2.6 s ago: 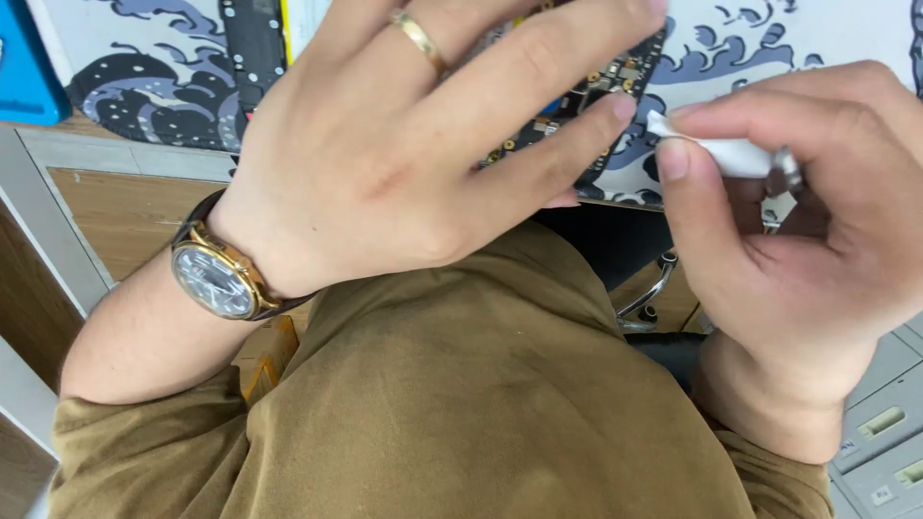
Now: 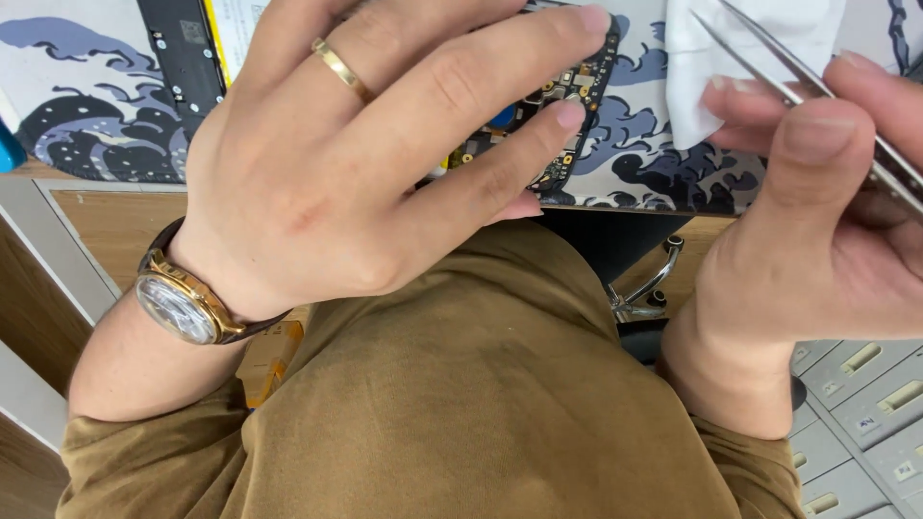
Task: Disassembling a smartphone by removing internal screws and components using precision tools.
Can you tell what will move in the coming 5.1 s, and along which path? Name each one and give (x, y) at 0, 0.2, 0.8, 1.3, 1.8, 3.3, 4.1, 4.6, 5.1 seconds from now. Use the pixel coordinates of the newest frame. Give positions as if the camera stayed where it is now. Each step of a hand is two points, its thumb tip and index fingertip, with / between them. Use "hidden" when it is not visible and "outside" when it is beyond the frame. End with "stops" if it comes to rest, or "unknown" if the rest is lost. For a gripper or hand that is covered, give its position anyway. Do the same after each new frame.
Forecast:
opened black smartphone: (389, 72) (382, 81) (369, 85) (363, 92) (365, 89) (371, 74) (364, 74) (382, 59) (417, 42)
white cleaning cloth: (743, 50) (740, 40) (628, 101) (624, 102) (633, 93) (692, 69) (645, 76) (721, 31) outside
metal tweezers: (822, 98) (797, 87) (682, 317) (729, 285) (755, 278) (828, 212) (747, 247) (773, 211) (793, 184)
left hand: (562, 129)/(562, 96) (565, 110)/(534, 102) (518, 75)/(490, 71) (515, 48)/(487, 51) (506, 61)/(485, 62) (503, 75)/(484, 83) (499, 78)/(481, 88) (530, 58)/(511, 69) (566, 86)/(547, 77)
right hand: (848, 105)/(843, 74) (831, 69)/(818, 60) (628, 271)/(644, 235) (643, 233)/(644, 195) (681, 224)/(669, 195) (799, 206)/(758, 183) (680, 190)/(645, 176) unknown

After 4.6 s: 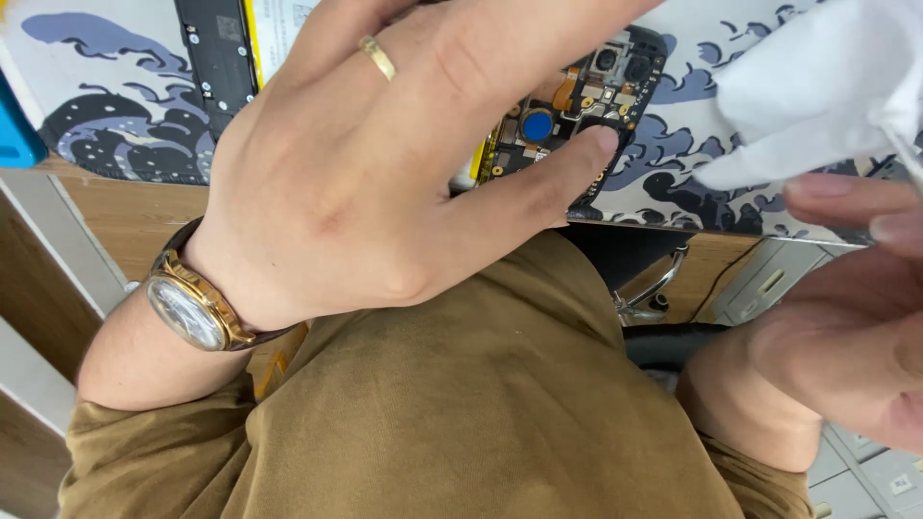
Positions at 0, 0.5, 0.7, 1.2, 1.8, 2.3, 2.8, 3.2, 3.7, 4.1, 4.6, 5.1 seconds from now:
opened black smartphone: (421, 89) (455, 73) (434, 85) (463, 104) (442, 130) (423, 159) (566, 349) outside hidden hidden (459, 135) (410, 117)
white cleaning cloth: (748, 86) (793, 60) (769, 77) outside stops
metal tweezers: (797, 243) (822, 209) (817, 250) (888, 223) outside outside outside outside outside (895, 286) outside outside
left hand: (568, 96)/(548, 105) (598, 118)/(580, 109) (582, 147)/(561, 112) (601, 152)/(604, 87) (586, 213)/(591, 163) (558, 221)/(561, 202) unknown

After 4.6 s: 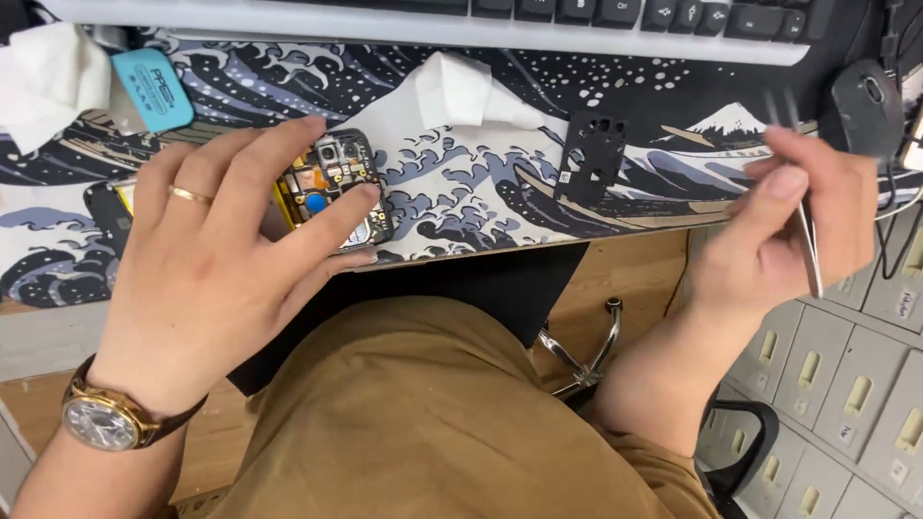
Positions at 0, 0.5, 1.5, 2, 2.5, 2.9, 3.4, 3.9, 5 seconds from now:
opened black smartphone: (245, 209) (230, 212) (203, 193) (234, 202) (222, 216) (181, 213) (156, 213) (175, 209) (222, 186)
metal tweezers: (798, 202) (620, 144) hidden hidden hidden hidden hidden hidden hidden
black plastic motherboard cover: (591, 156) (591, 156) (591, 156) (591, 156) (639, 188) (613, 185) (461, 210) (332, 202) (324, 183)
left hand: (365, 245)/(359, 190) (347, 232)/(332, 168) (270, 222)/(271, 186) (320, 251)/(310, 227) (273, 236)/(269, 231) (228, 265)/(245, 216) (136, 239)/(214, 197) (202, 218)/(223, 195) (300, 225)/(290, 164)
right hand: (788, 168)/(756, 137) (578, 198)/(583, 164) (422, 213)/(379, 201) (579, 198)/(634, 104) (624, 221)/(659, 232) (602, 230)/(655, 214) (458, 269)/(491, 178) (345, 242)/(353, 148) (364, 246)/(382, 179)

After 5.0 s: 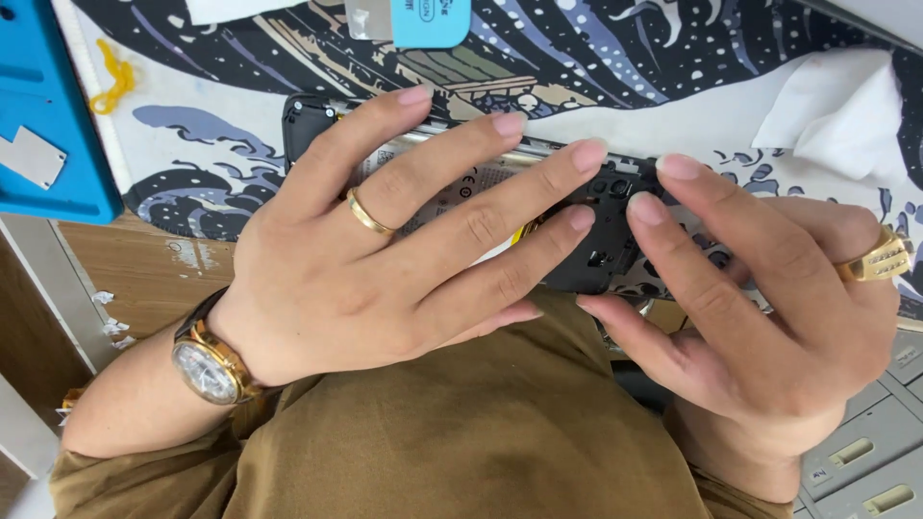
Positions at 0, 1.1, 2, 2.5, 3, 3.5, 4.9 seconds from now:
opened black smartphone: (469, 195) (487, 198) (483, 212) (471, 205) (478, 196) (505, 217) (492, 234)
black plastic motherboard cover: (603, 231) (610, 234) (606, 239) (603, 232) (613, 226) (625, 234) (611, 251)
left hand: (567, 293)/(584, 201) (590, 218)/(586, 187) (580, 315)/(578, 206) (565, 295)/(568, 202) (570, 302)/(574, 193) (589, 272)/(575, 217) (590, 303)/(568, 230)
right hand: (587, 298)/(639, 215) (586, 292)/(633, 240) (644, 279)/(650, 220) (588, 257)/(616, 176) (651, 239)/(709, 166) (628, 225)/(686, 165) (628, 324)/(636, 270)

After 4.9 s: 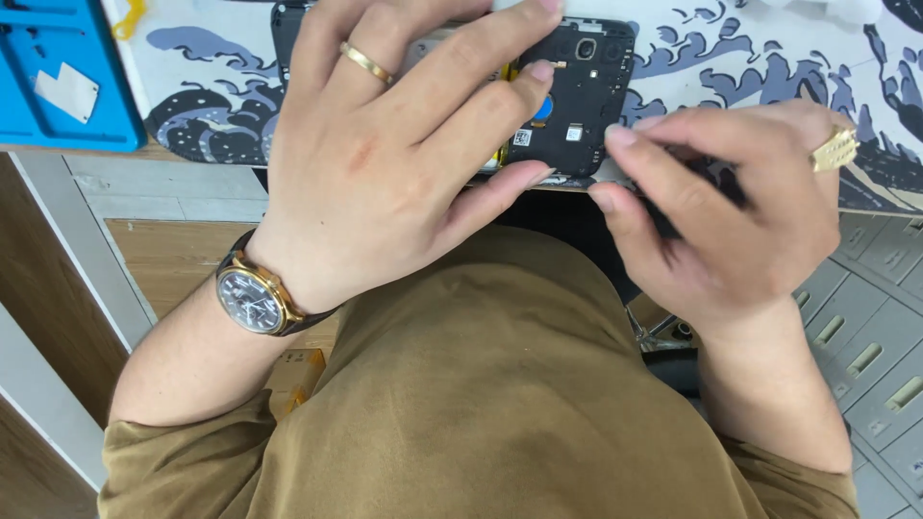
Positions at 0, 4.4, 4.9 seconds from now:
opened black smartphone: (450, 89) (412, 55) (404, 45)
black plastic motherboard cover: (574, 101) hidden (512, 38)
black precision screwdriver: hidden outside (564, 142)
left hand: (554, 145)/(527, 82) (462, 153)/(450, 80) (532, 107)/(512, 44)
right hand: (608, 185)/(612, 136) outside (519, 155)/(597, 121)

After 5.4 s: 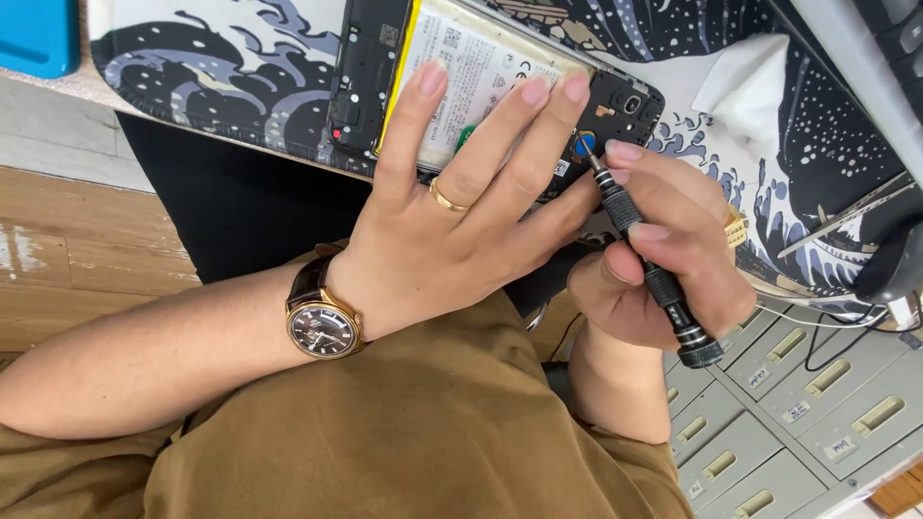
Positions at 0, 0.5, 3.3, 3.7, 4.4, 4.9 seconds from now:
black precision screwdriver: (646, 257) (695, 239) hidden hidden hidden hidden
left hand: (598, 181)/(585, 148) (612, 192)/(604, 143) unknown
right hand: (627, 266)/(651, 235) (633, 191)/(658, 187) outside unknown

